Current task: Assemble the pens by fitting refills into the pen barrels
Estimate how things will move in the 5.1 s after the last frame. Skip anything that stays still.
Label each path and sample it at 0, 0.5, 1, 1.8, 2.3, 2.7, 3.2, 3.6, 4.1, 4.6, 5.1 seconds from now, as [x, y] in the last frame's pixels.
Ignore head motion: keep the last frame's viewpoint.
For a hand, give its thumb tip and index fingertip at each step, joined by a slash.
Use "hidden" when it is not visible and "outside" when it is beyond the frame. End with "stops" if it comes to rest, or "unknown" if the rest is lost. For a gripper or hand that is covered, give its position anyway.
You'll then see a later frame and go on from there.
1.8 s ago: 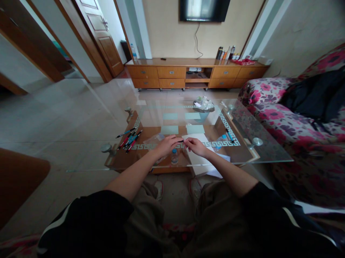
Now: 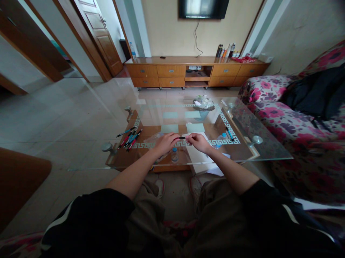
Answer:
small black pen tip: [184, 138] [193, 134] [202, 136] hidden hidden hidden hidden [202, 136] [202, 136] [202, 136] hidden
short black pen grip: hidden hidden hidden hidden hidden [184, 141] [191, 135] [207, 132] stops
right hand: [186, 137]/[187, 142] [195, 135]/[193, 136] [203, 136]/[202, 136] [185, 137]/[185, 145] [184, 141]/[185, 145] [185, 144]/[185, 142] [192, 135]/[191, 133] [209, 133]/[208, 129] [208, 136]/[206, 131] [208, 132]/[207, 125] [185, 137]/[186, 146]

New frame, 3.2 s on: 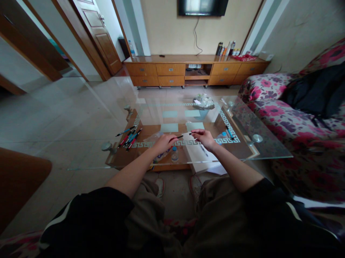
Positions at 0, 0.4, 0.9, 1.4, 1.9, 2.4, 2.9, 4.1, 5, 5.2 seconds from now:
short black pen grip: [191, 134] [207, 131] stops
black pen barrel tube: [180, 136] [181, 136] [181, 136] [181, 136] [183, 139] [184, 139] [185, 139] [193, 130] [196, 134] [197, 133]
right hand: [192, 134]/[191, 132] [209, 131]/[208, 127] [208, 135]/[206, 130] [208, 130]/[206, 124] [184, 136]/[186, 145] [183, 142]/[185, 142] [184, 140]/[185, 141] [194, 126]/[194, 127] [196, 135]/[193, 133] [197, 133]/[195, 129]

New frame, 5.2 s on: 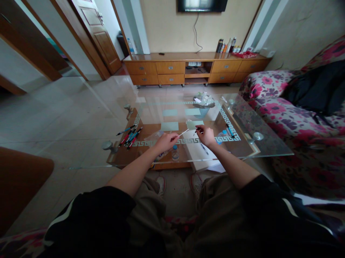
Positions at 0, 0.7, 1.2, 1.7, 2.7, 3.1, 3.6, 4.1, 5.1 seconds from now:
red pen barrel: [173, 139] [173, 139] [174, 138] [177, 138] [182, 136] [186, 135] [186, 137] stops
white pen refill: [183, 133] [183, 133] [185, 132] [193, 134] hidden hidden hidden [194, 139] [194, 139]
left hand: [179, 138]/[179, 139] [178, 138]/[179, 139] [180, 138]/[181, 139] [177, 134]/[178, 135] [177, 131]/[178, 132] [178, 132]/[178, 134] [184, 139]/[184, 141] [174, 132]/[175, 134] [184, 142]/[185, 133]
right hand: [198, 131]/[195, 127] [198, 137]/[195, 133] [188, 135]/[187, 135] [192, 130]/[192, 131] [185, 138]/[184, 137] [187, 138]/[187, 137] [185, 143]/[187, 140] [217, 124]/[216, 125] [204, 130]/[202, 128]

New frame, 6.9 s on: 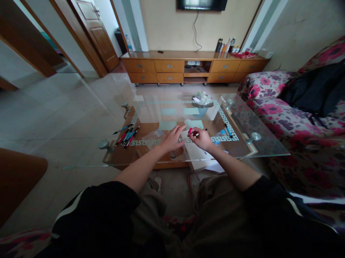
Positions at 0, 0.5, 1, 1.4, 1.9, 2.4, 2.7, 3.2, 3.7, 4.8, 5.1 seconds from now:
red pen barrel: [191, 133] [191, 133] [192, 133] [191, 133] [186, 135] [187, 136] [187, 136] [184, 133] [179, 132] stops
left hand: [184, 141]/[187, 128] [181, 140]/[182, 139] [180, 140]/[181, 141] [181, 132]/[182, 130] [183, 129]/[184, 129] [185, 132]/[187, 131] [185, 132]/[187, 131] [187, 135]/[187, 131] [182, 131]/[182, 130] stops
right hand: [189, 135]/[189, 135] [190, 136]/[190, 136] [192, 134]/[190, 133] [191, 136]/[189, 135] [188, 141]/[186, 141] [188, 141]/[186, 140] [188, 140]/[186, 140] [188, 139]/[185, 139] [205, 127]/[202, 125] [201, 132]/[198, 128] [190, 142]/[191, 143]

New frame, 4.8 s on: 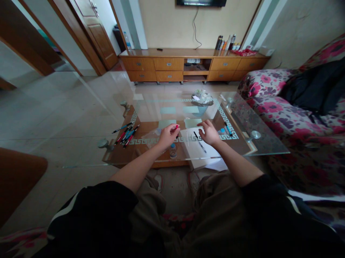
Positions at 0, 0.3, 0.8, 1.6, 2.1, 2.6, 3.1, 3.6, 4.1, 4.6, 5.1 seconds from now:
red pen barrel: [177, 130] [177, 130] [178, 131] [179, 134] [181, 138] [184, 139] [184, 138] [184, 139] stops
white pen refill: [191, 137] [190, 138] [188, 139] [190, 127] [197, 122] [193, 121] [188, 125] [189, 130] stops
left hand: [179, 129]/[180, 127] [180, 129]/[180, 127] [180, 130]/[180, 129] [182, 133]/[182, 133] [186, 137]/[184, 138] [188, 138]/[187, 138] stops
right hand: [200, 130]/[198, 127] [190, 141]/[191, 141] [188, 142]/[190, 142] [189, 135]/[191, 136] [193, 126]/[193, 126] [190, 126]/[191, 124] [187, 129]/[186, 131] [190, 126]/[189, 129] [188, 129]/[188, 132] stops

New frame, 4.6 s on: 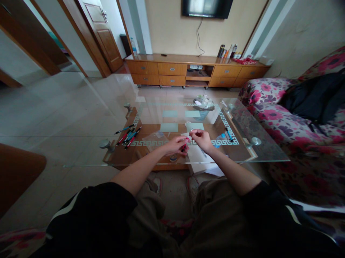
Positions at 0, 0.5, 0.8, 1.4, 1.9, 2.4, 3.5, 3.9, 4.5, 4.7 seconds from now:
red pen barrel: [186, 145] [186, 145] [186, 145] [186, 144] [184, 145] [183, 144] [180, 141] stops
white pen refill: [191, 133] [191, 133] [191, 134] [190, 134] [190, 132] [188, 132] [182, 129] stops
left hand: [190, 141]/[190, 142] [190, 140]/[191, 141] [190, 140]/[191, 141] [189, 139]/[190, 141] [191, 138]/[191, 140] [190, 139]/[189, 131] [183, 131]/[184, 132] stops
right hand: [191, 133]/[190, 136] [190, 133]/[190, 136] [190, 133]/[190, 137] [189, 134]/[189, 137] [190, 133]/[189, 136] [188, 135]/[188, 136] [206, 132]/[201, 131] [210, 133]/[208, 129] [198, 139]/[196, 137] [199, 140]/[196, 138]

